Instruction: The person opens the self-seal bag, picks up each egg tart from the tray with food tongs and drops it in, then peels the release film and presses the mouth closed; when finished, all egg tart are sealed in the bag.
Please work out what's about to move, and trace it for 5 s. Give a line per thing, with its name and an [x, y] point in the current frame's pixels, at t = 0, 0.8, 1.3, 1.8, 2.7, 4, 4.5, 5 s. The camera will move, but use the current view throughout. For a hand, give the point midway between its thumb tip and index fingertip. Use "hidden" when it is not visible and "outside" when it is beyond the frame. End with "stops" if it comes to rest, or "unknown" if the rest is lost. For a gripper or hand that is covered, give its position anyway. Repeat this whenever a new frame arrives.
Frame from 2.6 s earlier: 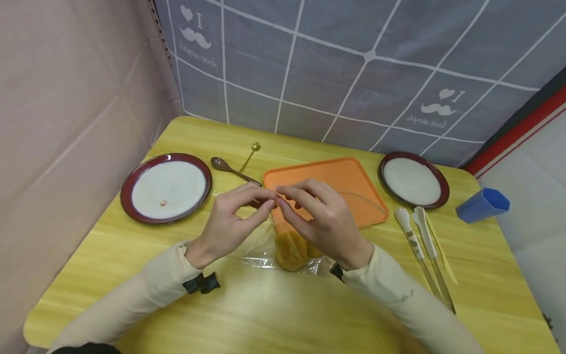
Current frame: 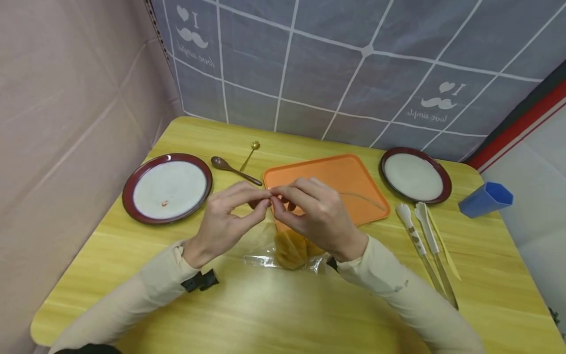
thin translucent release film strip: [345, 192] [347, 194] [349, 201] [378, 194] [408, 187] hidden hidden hidden
left hand: [268, 201] [267, 203] [268, 203] [264, 198] [252, 192] [254, 187] [258, 192] [260, 199]
right hand: [273, 198] [273, 199] [280, 196] [301, 182] [463, 185] [371, 212] [366, 220] [366, 221]

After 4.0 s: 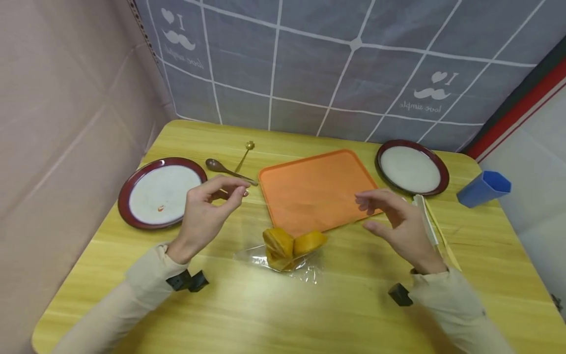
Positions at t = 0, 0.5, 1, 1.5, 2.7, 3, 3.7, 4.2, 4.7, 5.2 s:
clear self-seal bag of egg tarts: [292, 238] [293, 238] [293, 238] [293, 235] [296, 239] [295, 240] [286, 244] [289, 243] [293, 245] [269, 236]
left hand: [244, 189] [248, 194] [250, 200] [245, 196] [247, 200] [249, 200] [255, 211] [250, 210] [245, 212] [228, 200]
right hand: [363, 209] [359, 217] [360, 218] [360, 215] [361, 216] [356, 209] [262, 218] [306, 221] [344, 228] [372, 220]

